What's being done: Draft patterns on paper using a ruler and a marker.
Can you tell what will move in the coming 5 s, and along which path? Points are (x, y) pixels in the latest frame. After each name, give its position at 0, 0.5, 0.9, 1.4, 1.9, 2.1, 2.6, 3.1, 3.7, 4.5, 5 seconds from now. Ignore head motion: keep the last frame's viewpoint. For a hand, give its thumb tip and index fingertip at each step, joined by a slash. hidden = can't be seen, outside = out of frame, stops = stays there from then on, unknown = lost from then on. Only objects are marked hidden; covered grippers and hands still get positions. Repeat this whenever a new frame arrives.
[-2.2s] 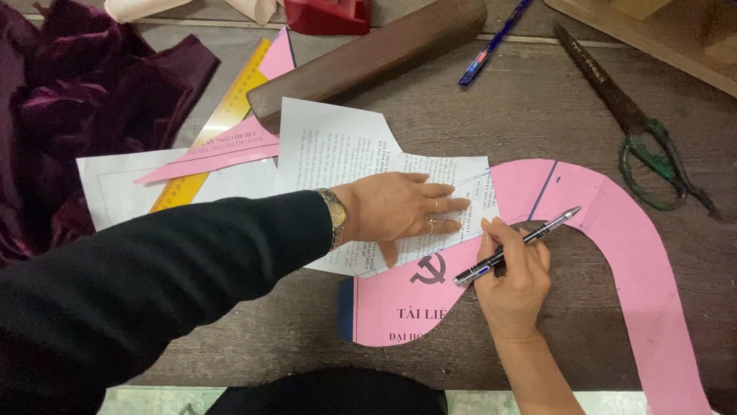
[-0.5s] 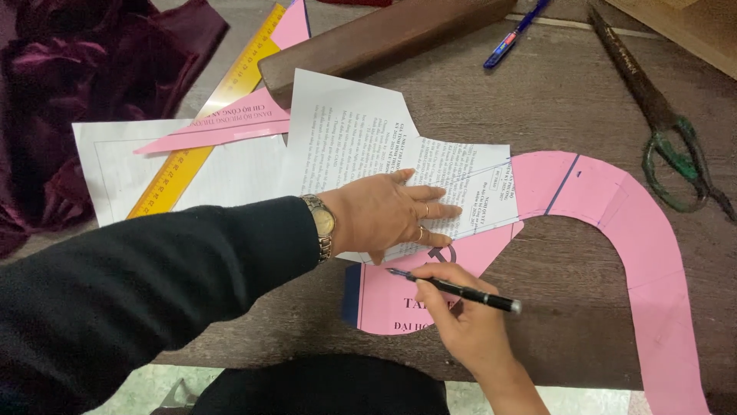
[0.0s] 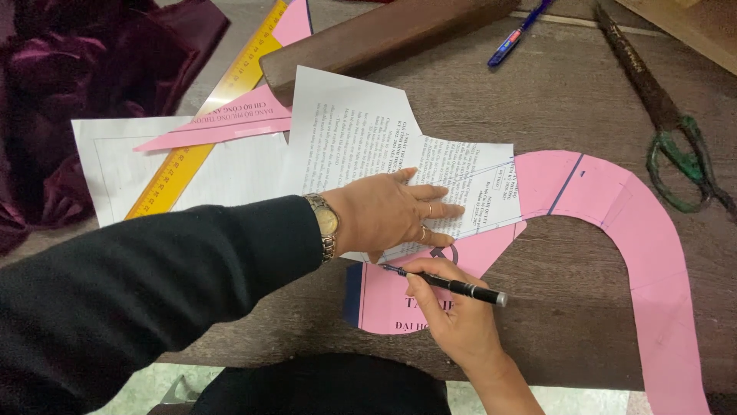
black pen: (446, 284) (447, 281) (480, 274) (477, 285) (452, 303) (486, 292) (569, 321) (543, 190) (433, 35) (495, 245) (485, 242)
left hand: (370, 264)/(450, 246) (372, 264)/(453, 246) (377, 261)/(454, 247) (400, 248)/(454, 247) (408, 248)/(456, 245) (410, 246)/(459, 242) (410, 242)/(457, 243) (392, 244)/(455, 235) (425, 225)/(461, 226) (410, 244)/(466, 223) (415, 267)/(471, 223)
right hand: (412, 278)/(404, 270) (416, 277)/(408, 266) (442, 268)/(433, 261) (438, 274)/(434, 263) (418, 288)/(414, 277) (444, 275)/(441, 265) (526, 271)/(520, 268) (524, 175)/(513, 158) (413, 49)/(398, 31) (423, 253)/(490, 211) (405, 250)/(487, 211)

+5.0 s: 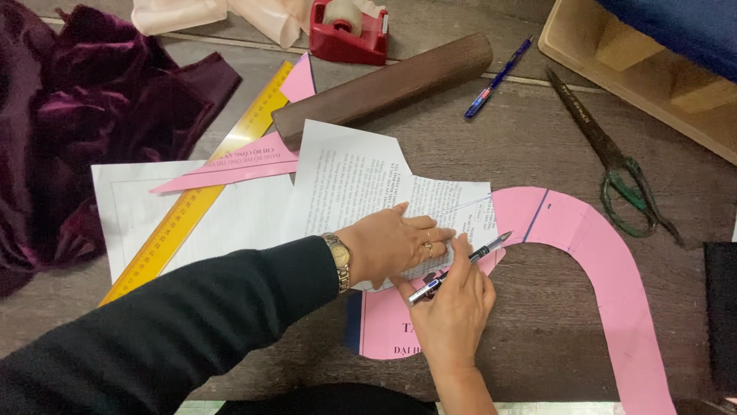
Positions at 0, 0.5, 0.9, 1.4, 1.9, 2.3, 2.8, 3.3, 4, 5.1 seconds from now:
yellow ruler: (188, 211) (188, 211) (188, 211) (203, 193) (265, 244) (324, 292) (340, 299) (355, 288) (369, 273) (361, 281)
left hand: (398, 294)/(447, 250) (402, 291)/(450, 243) (258, 124)/(249, 118) (247, 130)/(237, 124) unknown
right hand: (387, 278)/(460, 239) (386, 281)/(456, 242) (392, 282)/(459, 243) (391, 280)/(459, 243) (391, 277)/(460, 241) (398, 278)/(459, 238) (397, 275)/(459, 236) (395, 274)/(462, 236) (390, 267)/(463, 236) (404, 269)/(453, 240)

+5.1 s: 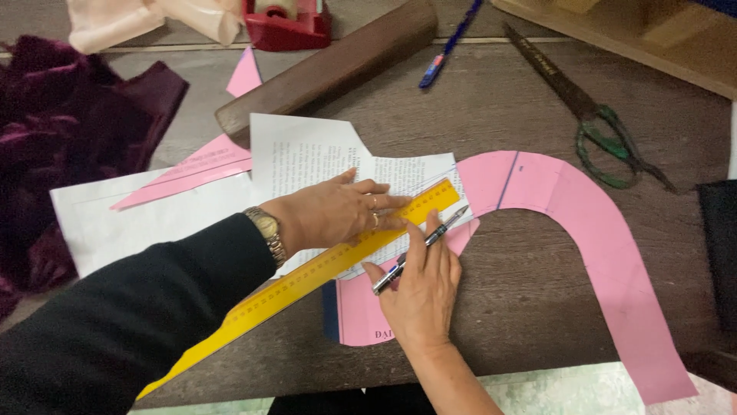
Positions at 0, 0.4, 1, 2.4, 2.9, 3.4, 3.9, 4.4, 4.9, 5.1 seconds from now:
yellow ruler: (305, 280) (304, 277) (315, 266) (321, 265) stops
black pen: (420, 250) (425, 247) (438, 264) (443, 264) (444, 266) (475, 289) (514, 275) (495, 269) (475, 264) (463, 267)
left hand: (355, 237)/(415, 227) (355, 243)/(408, 227) (354, 242)/(405, 223) (363, 246)/(417, 227) (363, 245)/(420, 227) (366, 245)/(424, 227) (369, 246)/(425, 226) (364, 246)/(426, 228) stops
right hand: (366, 262)/(411, 227) (364, 263)/(411, 229) (417, 255)/(419, 244) (426, 250)/(425, 247) (426, 250)/(426, 248) (470, 269)/(487, 246) (500, 249)/(498, 229) (479, 242)/(483, 228) (466, 238)/(468, 225) (456, 240)/(459, 227)

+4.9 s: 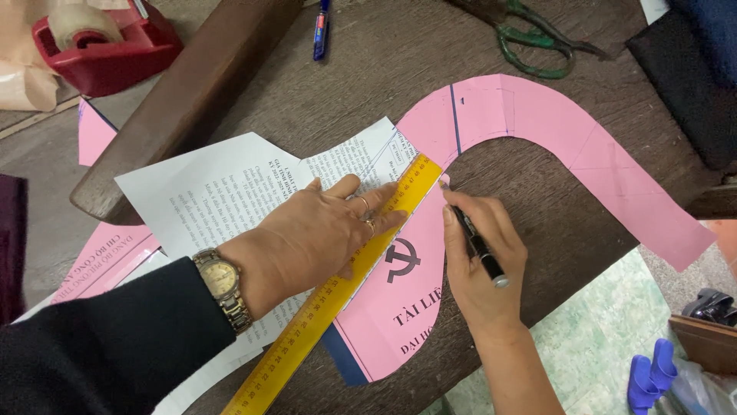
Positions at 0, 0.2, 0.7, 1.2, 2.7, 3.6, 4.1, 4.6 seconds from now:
yellow ruler: (316, 316) (316, 315) (312, 323) (303, 332) (297, 332) (297, 335) (317, 321) (320, 322)
black pen: (474, 236) (464, 245) (440, 284) (396, 343) (378, 367) (444, 342) (431, 242) (442, 241)
left hand: (342, 267)/(406, 218) (346, 268)/(405, 218) (343, 261)/(409, 217) (341, 257)/(408, 219) (341, 287)/(407, 213) (344, 283)/(409, 213) (364, 278)/(396, 197) (353, 279)/(376, 218)
right hand: (452, 213)/(446, 198) (443, 220)/(438, 205) (417, 255)/(412, 238) (377, 304)/(375, 290) (356, 329)/(351, 317) (410, 286)/(394, 271) (413, 232)/(402, 224) (422, 233)/(409, 228)

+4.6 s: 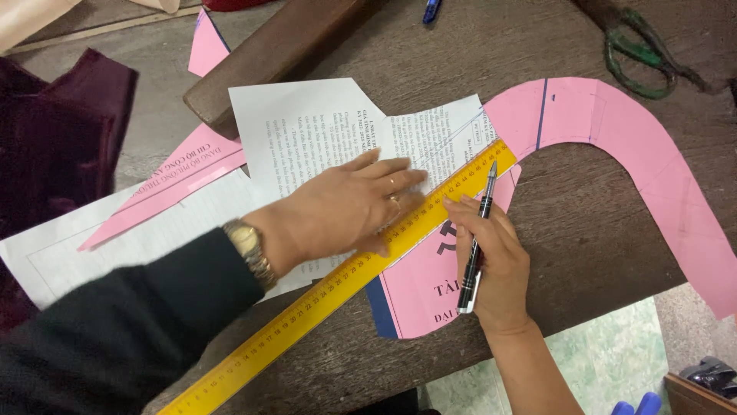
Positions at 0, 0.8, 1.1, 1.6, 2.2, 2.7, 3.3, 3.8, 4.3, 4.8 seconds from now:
yellow ruler: (341, 285) (338, 281) (332, 281) (332, 282) (329, 284) (327, 289) (327, 289) (327, 289) (331, 283) (335, 282)
black pen: (479, 237) (511, 176) (518, 157) (526, 152) (529, 150) (530, 152) (531, 150) (533, 150) (569, 186) (478, 239)
left hand: (381, 253)/(418, 200) (389, 226)/(406, 205) (391, 223)/(410, 198) (396, 219)/(413, 196) (398, 221)/(416, 197) (399, 222)/(413, 198) (398, 223)/(414, 198) (378, 235)/(426, 201) (385, 231)/(426, 202) (392, 232)/(411, 217)
right hand: (461, 225)/(449, 218) (479, 190)/(473, 174) (487, 174)/(487, 157) (492, 168)/(494, 148) (494, 167)/(496, 147) (494, 169)/(497, 148) (496, 169)/(500, 149) (498, 168)/(501, 150) (523, 194)/(485, 187) (433, 258)/(418, 252)

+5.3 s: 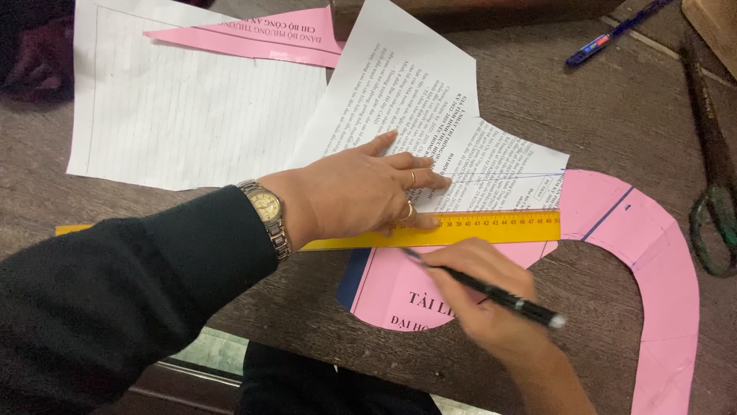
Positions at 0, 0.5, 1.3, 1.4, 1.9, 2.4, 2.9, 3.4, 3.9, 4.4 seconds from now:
yellow ruler: (313, 239) (319, 238) (330, 232) (330, 230) (324, 236) (198, 159) (355, 206) (356, 191) (359, 189) (359, 183)
black pen: (486, 289) (508, 251) (484, 222) (483, 218) (476, 222) (482, 227) (482, 219) (485, 216) stops
left hand: (381, 234)/(426, 233) (386, 234)/(433, 228) (365, 243)/(372, 212) (343, 248)/(345, 214) (331, 247)/(333, 226) (265, 207)/(273, 207) (392, 262)/(370, 227) (370, 251)/(366, 147) (373, 250)/(364, 144) (373, 247)/(379, 159)
right hand: (427, 270)/(421, 264) (480, 242)/(476, 216) (468, 211)/(450, 204) (467, 211)/(450, 205) (462, 218)/(449, 212) (461, 221)/(453, 209) (461, 213)/(450, 193) (465, 207)/(451, 188) stops

